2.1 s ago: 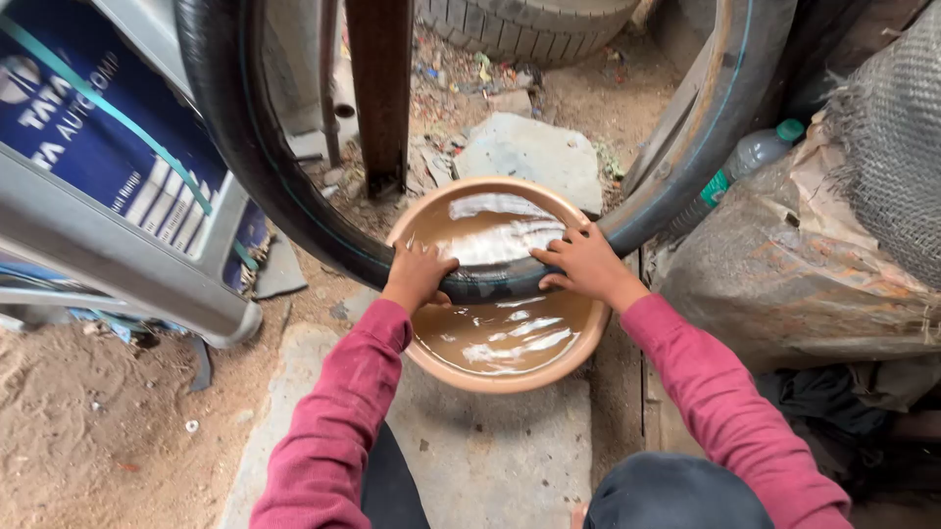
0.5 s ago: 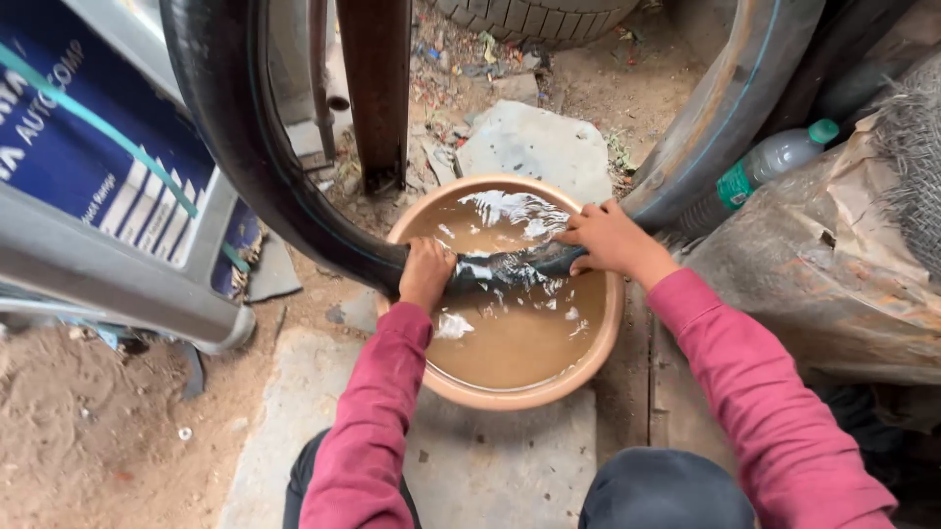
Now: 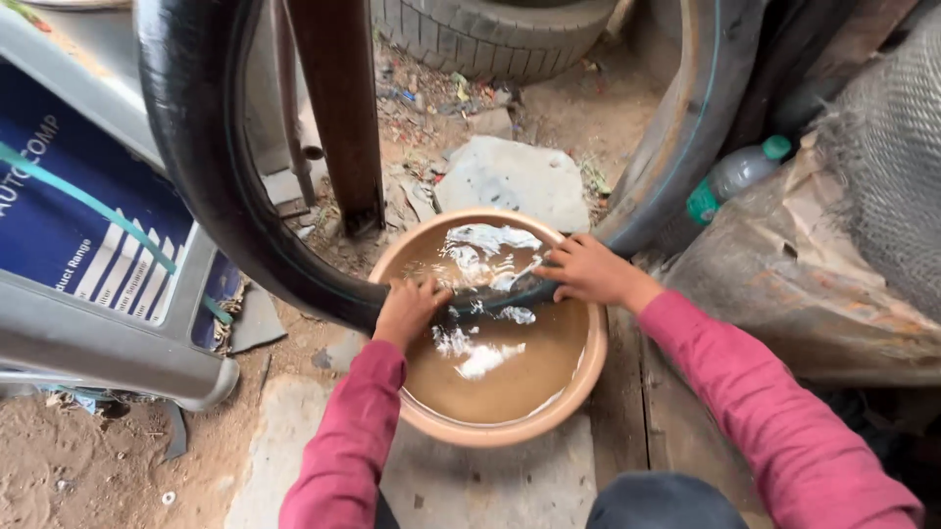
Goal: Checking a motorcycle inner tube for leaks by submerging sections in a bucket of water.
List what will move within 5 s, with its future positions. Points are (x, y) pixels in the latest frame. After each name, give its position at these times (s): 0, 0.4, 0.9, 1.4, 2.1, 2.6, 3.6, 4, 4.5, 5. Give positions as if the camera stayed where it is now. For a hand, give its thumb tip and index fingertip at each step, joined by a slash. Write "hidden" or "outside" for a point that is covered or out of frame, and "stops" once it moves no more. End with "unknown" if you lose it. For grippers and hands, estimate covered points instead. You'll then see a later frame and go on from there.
black motorcycle inner tube: (493, 301) (493, 305) (492, 308) (488, 312) (483, 307) (484, 305) (482, 306) (483, 305) (480, 314) (458, 333)
left hand: (426, 300)/(444, 289) (419, 326)/(446, 312) (421, 342)/(441, 298) (428, 322)/(420, 298) (415, 307)/(414, 288) (418, 302)/(411, 290) (423, 310)/(411, 289) (425, 311)/(415, 296) (427, 325)/(409, 296) (364, 331)/(346, 295)
right hand: (558, 301)/(535, 271) (566, 310)/(543, 280) (554, 300)/(533, 272) (553, 291)/(557, 275) (547, 292)/(555, 274) (542, 294)/(543, 266) (538, 297)/(542, 270) (541, 291)/(544, 269) (547, 301)/(553, 265) (569, 339)/(577, 279)

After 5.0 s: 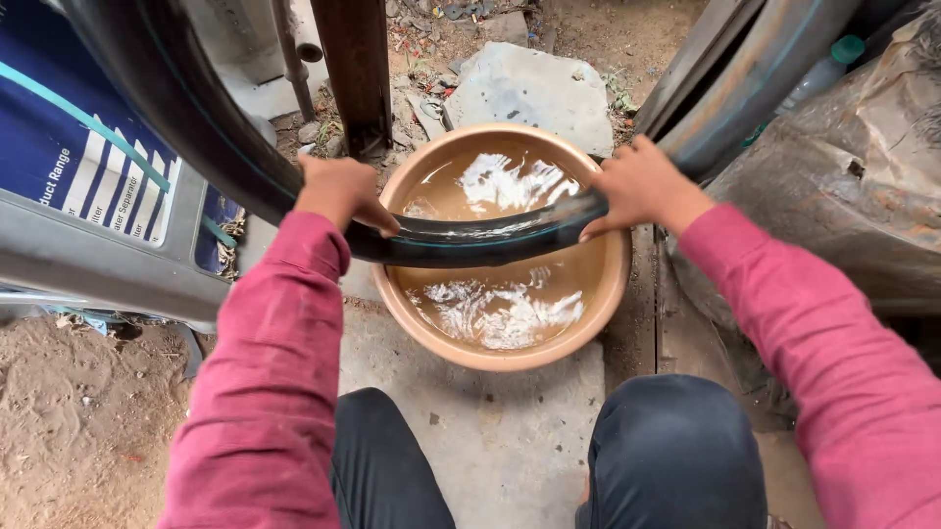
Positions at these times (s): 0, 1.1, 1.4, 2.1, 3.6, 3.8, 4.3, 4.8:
black motorcycle inner tube: (478, 242) (452, 249) (489, 245) (489, 229) (486, 250) stops
left hand: (383, 240)/(361, 206) (342, 198)/(330, 177) (435, 262)/(399, 237) (434, 250)/(401, 220) (421, 250)/(410, 229) (423, 246)/(408, 228) (429, 249)/(411, 228) (430, 246)/(410, 225)
right hand: (591, 248)/(600, 187) (541, 228)/(550, 203) (570, 248)/(572, 204) (556, 230)/(585, 191) (537, 239)/(558, 212) (538, 235)/(555, 209) stops

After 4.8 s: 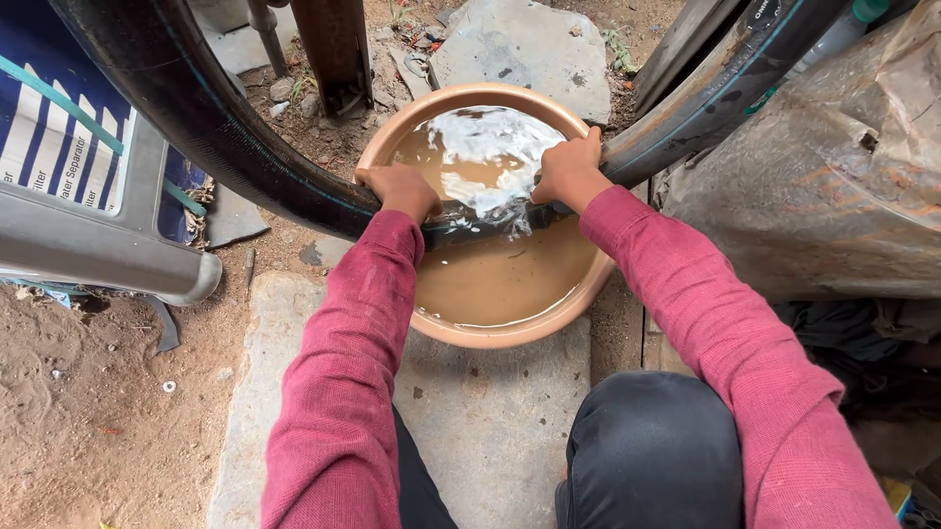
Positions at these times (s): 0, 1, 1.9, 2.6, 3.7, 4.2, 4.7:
black motorcycle inner tube: (482, 220) (486, 222) (471, 227) (488, 208) (495, 214) (492, 211) (501, 215)
left hand: (424, 215)/(403, 193) (422, 215)/(408, 190) (391, 220)/(359, 193) (361, 213)/(362, 194) (415, 215)/(382, 177) (407, 216)/(386, 182) (410, 210)/(397, 192)
right hand: (543, 202)/(559, 180) (548, 202)/(562, 177) (559, 206)/(562, 153) (617, 207)/(628, 133) (584, 184)/(627, 147) (580, 181)/(622, 145) (585, 189)/(624, 154)

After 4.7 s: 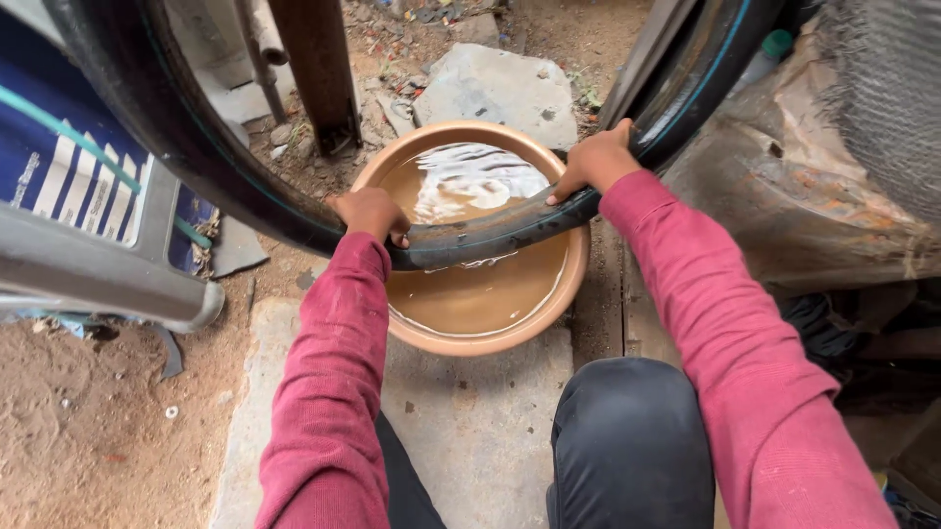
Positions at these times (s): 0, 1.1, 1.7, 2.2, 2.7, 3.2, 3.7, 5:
black motorcycle inner tube: (478, 238) (471, 242) (470, 241) (468, 241) (470, 242) (470, 240) (472, 246) (463, 222)
left hand: (393, 238)/(380, 222) (398, 225)/(388, 213) (391, 217)/(385, 215) (395, 232)/(386, 218) (402, 233)/(389, 215) (400, 231)/(387, 213) (412, 251)/(385, 226) (260, 196)/(257, 160)
right hand: (552, 209)/(585, 177) (539, 220)/(560, 185) (539, 219)/(557, 189) (543, 206)/(562, 175) (545, 197)/(562, 175) (545, 200)/(561, 173) (541, 217)/(571, 160) (588, 220)/(599, 169)

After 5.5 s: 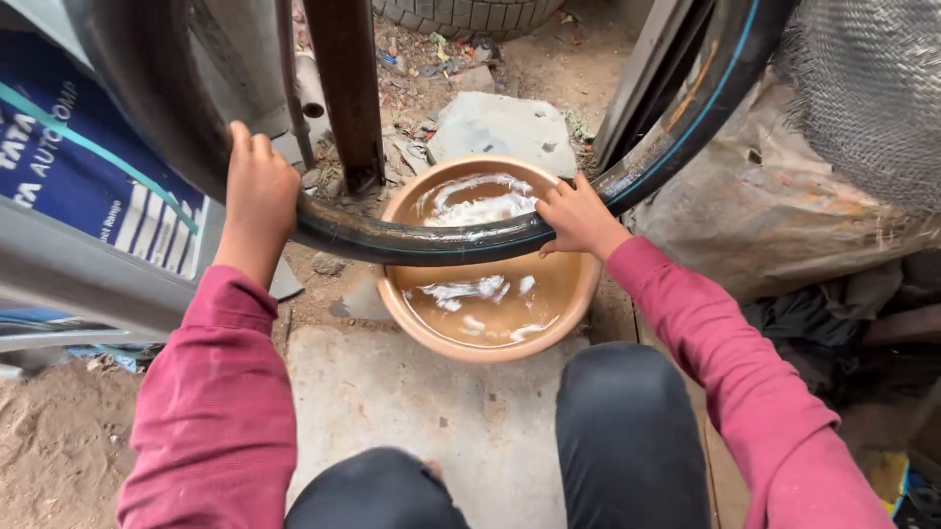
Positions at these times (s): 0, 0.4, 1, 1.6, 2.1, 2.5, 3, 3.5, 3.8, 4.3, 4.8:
black motorcycle inner tube: (434, 244) (413, 268) (415, 236) (417, 207) (439, 226) (466, 240) stops
left hand: (280, 184)/(273, 181) (256, 223)/(251, 209) (267, 232)/(268, 200) (263, 181)/(262, 158) (323, 234)/(315, 188) (422, 246)/(402, 215) (416, 234)/(398, 199) (420, 238)/(401, 217) (407, 229)/(405, 224) stops
right hand: (543, 260)/(545, 211) (526, 281)/(527, 234) (533, 258)/(531, 215) (523, 231)/(529, 193) (528, 247)/(533, 199) (518, 241)/(535, 213) (509, 230)/(528, 215) (540, 251)/(536, 209) (538, 249)/(535, 209) (535, 247)/(534, 210) (531, 245)/(534, 215)

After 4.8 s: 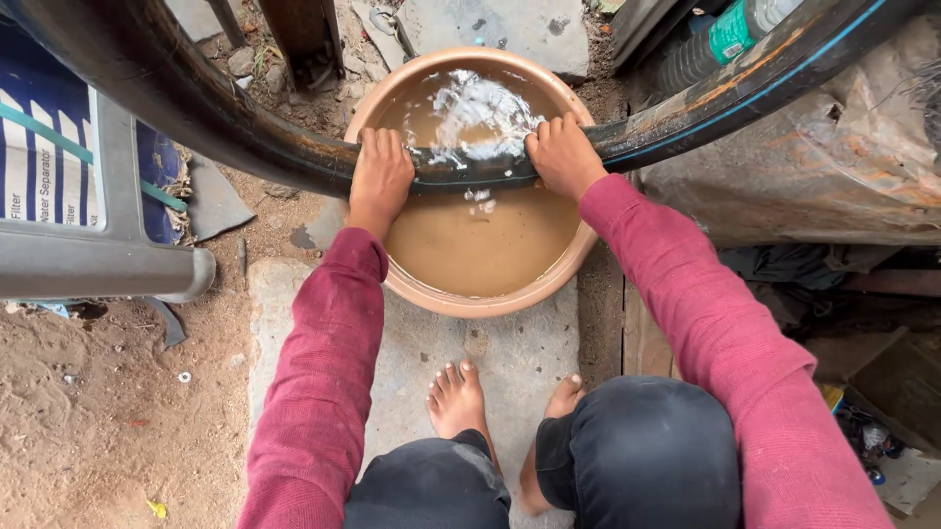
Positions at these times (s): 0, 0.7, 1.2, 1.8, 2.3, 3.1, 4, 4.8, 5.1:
black motorcycle inner tube: (470, 168) (470, 167) (469, 170) (468, 172) (468, 169) (474, 176) (437, 195) (467, 192) (468, 192)
left hand: (396, 164)/(387, 153) (410, 174)/(391, 147) (413, 206)/(392, 143) (410, 204)/(388, 146) (395, 160)/(386, 144) (381, 201)/(363, 147) (219, 134)/(162, 78) (393, 203)/(378, 157) (401, 203)/(385, 162)
right hand: (540, 177)/(546, 140) (542, 166)/(548, 142) (539, 178)/(545, 144) (531, 192)/(537, 141) (533, 198)/(536, 141) (577, 187)/(594, 92) (548, 210)/(543, 155) (554, 214)/(537, 160) (556, 210)/(535, 161)

